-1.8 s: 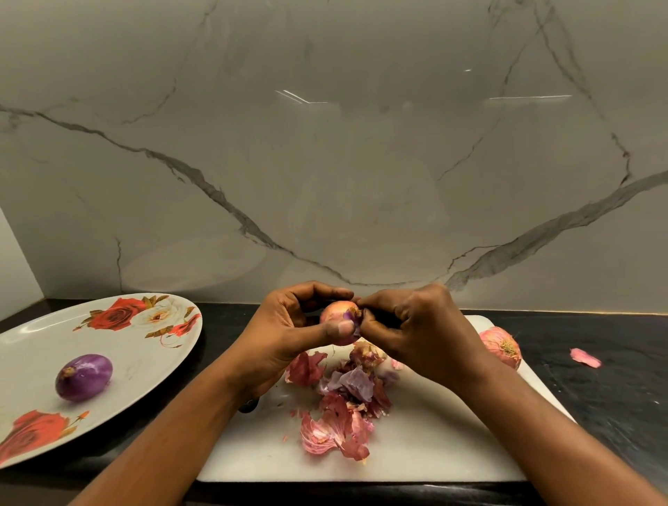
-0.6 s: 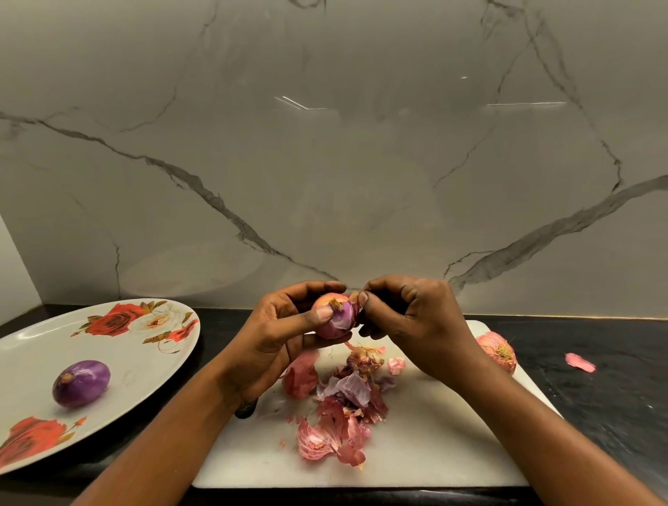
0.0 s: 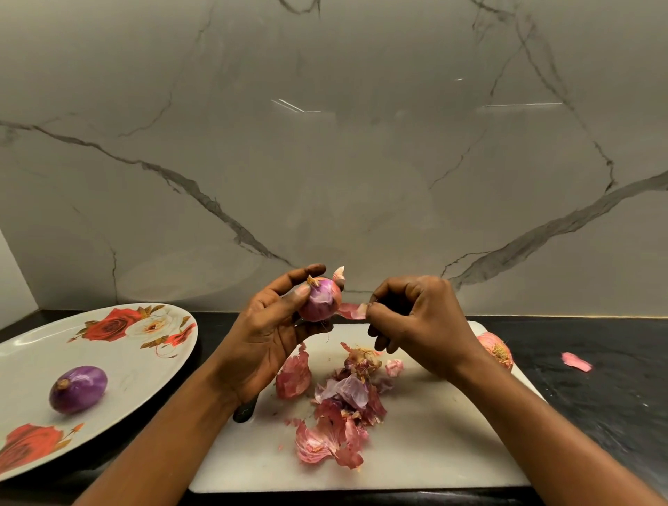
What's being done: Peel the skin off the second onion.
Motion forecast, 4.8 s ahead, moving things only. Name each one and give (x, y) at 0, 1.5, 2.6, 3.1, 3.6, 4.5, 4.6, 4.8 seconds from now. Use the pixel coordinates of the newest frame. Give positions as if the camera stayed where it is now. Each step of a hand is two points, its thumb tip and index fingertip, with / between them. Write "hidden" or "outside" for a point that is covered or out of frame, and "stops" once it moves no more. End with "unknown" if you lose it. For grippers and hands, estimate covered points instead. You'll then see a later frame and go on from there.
small red onion: (319, 299) (341, 295) (332, 304) (336, 308) (330, 302) (331, 298) (326, 294) (321, 290)
left hand: (303, 290)/(320, 270) (330, 298)/(340, 269) (325, 318)/(332, 279) (324, 324)/(336, 283) (327, 328)/(328, 279) (320, 311)/(325, 277) (310, 305)/(324, 272) (310, 304)/(323, 265)
right hand: (370, 308)/(371, 318) (362, 302)/(353, 309) (353, 304)/(348, 315) (359, 314)/(349, 310) (353, 312)/(345, 302) (367, 306)/(356, 300) (371, 305)/(359, 301) (365, 304)/(353, 309)

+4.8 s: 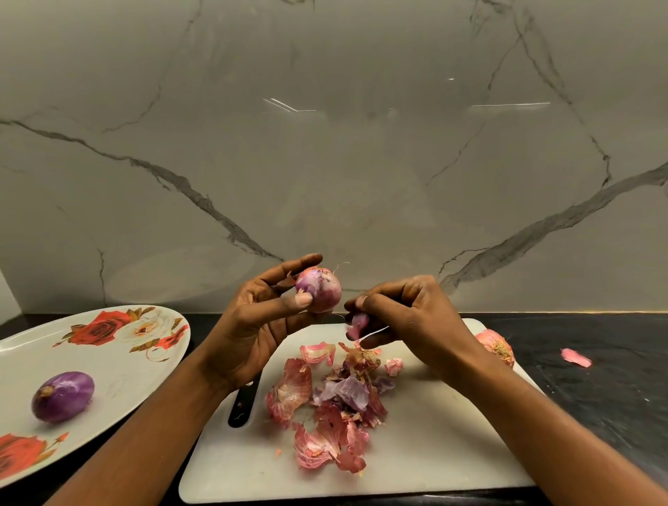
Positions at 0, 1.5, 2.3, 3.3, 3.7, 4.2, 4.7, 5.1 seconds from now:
small red onion: (318, 289) (328, 304) (330, 318) (327, 305) (330, 311) (324, 300) (328, 310) (329, 313)
left hand: (308, 303)/(321, 263) (327, 323)/(325, 289) (333, 341)/(330, 302) (332, 327)/(329, 290) (333, 330)/(333, 294) (322, 321)/(318, 288) (335, 336)/(316, 298) (329, 339)/(313, 302)
right hand: (363, 303)/(351, 308) (344, 316)/(345, 288) (352, 322)/(340, 312) (355, 307)/(341, 299) (354, 317)/(342, 304) (367, 297)/(350, 291) (346, 323)/(339, 300) (342, 323)/(336, 301)

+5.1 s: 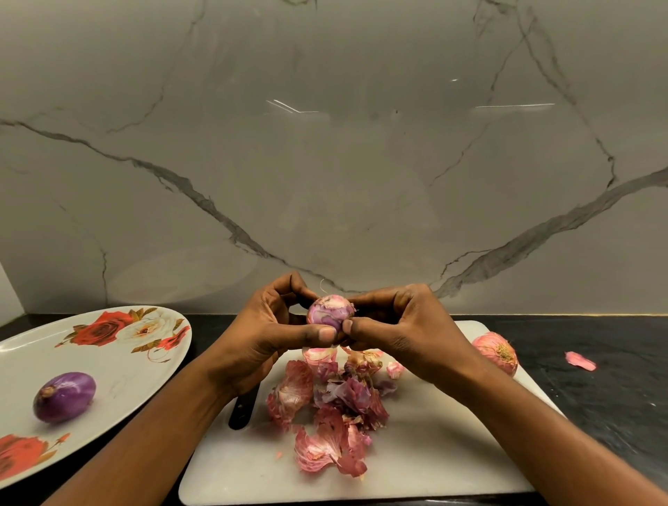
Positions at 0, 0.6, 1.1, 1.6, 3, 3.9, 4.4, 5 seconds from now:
small red onion: (331, 315) (328, 312) (328, 312) (326, 309) (322, 298) (336, 315) (325, 300) (329, 305)
left hand: (330, 341)/(315, 304) (328, 337)/(313, 299) (335, 343)/(313, 301) (331, 339)/(310, 300) (323, 300)/(329, 279) (342, 329)/(342, 294) (329, 306)/(327, 278) (329, 301)/(332, 282)
right hand: (343, 325)/(338, 302) (346, 325)/(340, 302) (343, 324)/(335, 298) (345, 325)/(336, 293) (345, 316)/(345, 290) (360, 316)/(345, 291) (335, 328)/(351, 314) (351, 314)/(349, 317)

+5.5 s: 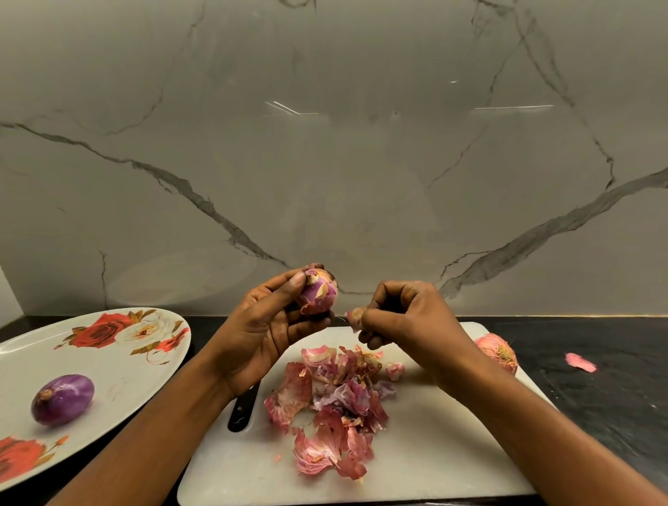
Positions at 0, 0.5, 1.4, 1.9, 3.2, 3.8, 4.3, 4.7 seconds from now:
small red onion: (316, 291) (325, 303) (323, 294) (328, 310) (335, 320) (334, 316) (332, 314) (334, 319)
left hand: (309, 278)/(325, 269) (331, 311)/(324, 279) (308, 278)/(330, 269) (321, 296)/(340, 280) (330, 314)/(345, 296) (328, 309)/(342, 292) (322, 304)/(339, 289) (327, 311)/(343, 296)
right hand: (356, 317)/(367, 323) (350, 317)/(348, 318) (361, 321)/(367, 322) (352, 306)/(348, 296) (347, 321)/(341, 296) (351, 320)/(342, 294) (347, 315)/(344, 289) (352, 317)/(342, 295)

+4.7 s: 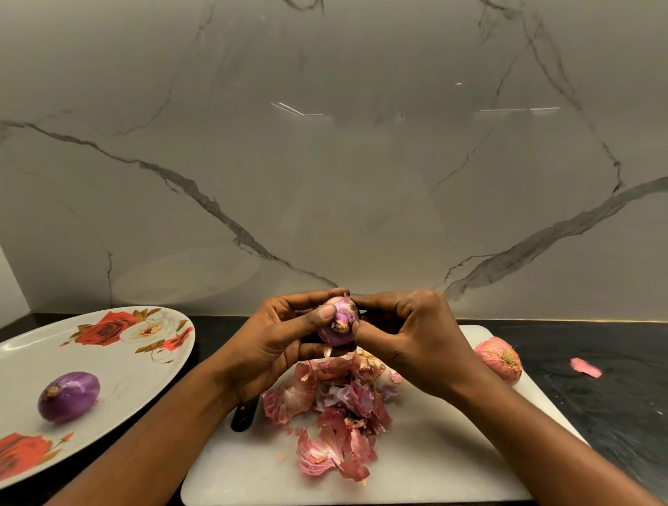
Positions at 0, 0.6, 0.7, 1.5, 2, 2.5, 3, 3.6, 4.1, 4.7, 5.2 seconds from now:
small red onion: (338, 320) (333, 309) (333, 311) (335, 311) (340, 319) (336, 308) (337, 308) (329, 303) (327, 311) (332, 322) (330, 314)
left hand: (331, 312)/(347, 298) (323, 302)/(336, 284) (325, 305)/(338, 287) (326, 303)/(341, 290) (330, 314)/(344, 295) (325, 299)/(340, 285) (327, 299)/(338, 283) (312, 288)/(333, 280) (316, 283)/(343, 288) (325, 297)/(343, 299) (321, 290)/(344, 293)
right hand: (356, 319)/(346, 297) (355, 317)/(349, 291) (354, 316)/(350, 290) (362, 311)/(355, 292) (351, 324)/(344, 298) (368, 304)/(355, 289) (355, 322)/(354, 288) (368, 311)/(357, 293) (355, 309)/(350, 297) (354, 316)/(347, 302) (358, 304)/(349, 299)

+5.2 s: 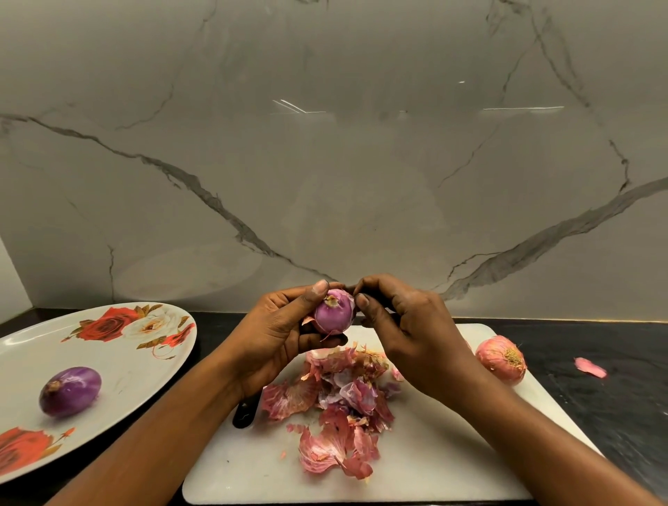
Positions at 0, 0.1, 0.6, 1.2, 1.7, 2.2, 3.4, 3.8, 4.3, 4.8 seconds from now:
small red onion: (333, 311) (334, 309) (336, 307) (341, 314) (346, 313) (340, 313) (327, 294) (340, 308) (339, 319) (339, 313)
left hand: (324, 287)/(347, 290) (323, 285)/(348, 287) (322, 287)/(343, 281) (329, 302)/(345, 289) (333, 289)/(345, 300) (337, 316)/(343, 300) (313, 283)/(334, 274) (330, 302)/(343, 279) (344, 330)/(343, 297) (340, 315)/(342, 290)
right hand: (361, 301)/(352, 297) (366, 296)/(356, 294) (349, 314)/(347, 285) (364, 307)/(355, 286) (371, 302)/(368, 285) (380, 297)/(372, 284) (366, 322)/(357, 307) (353, 314)/(352, 300) (349, 325)/(348, 319) (368, 314)/(357, 303)

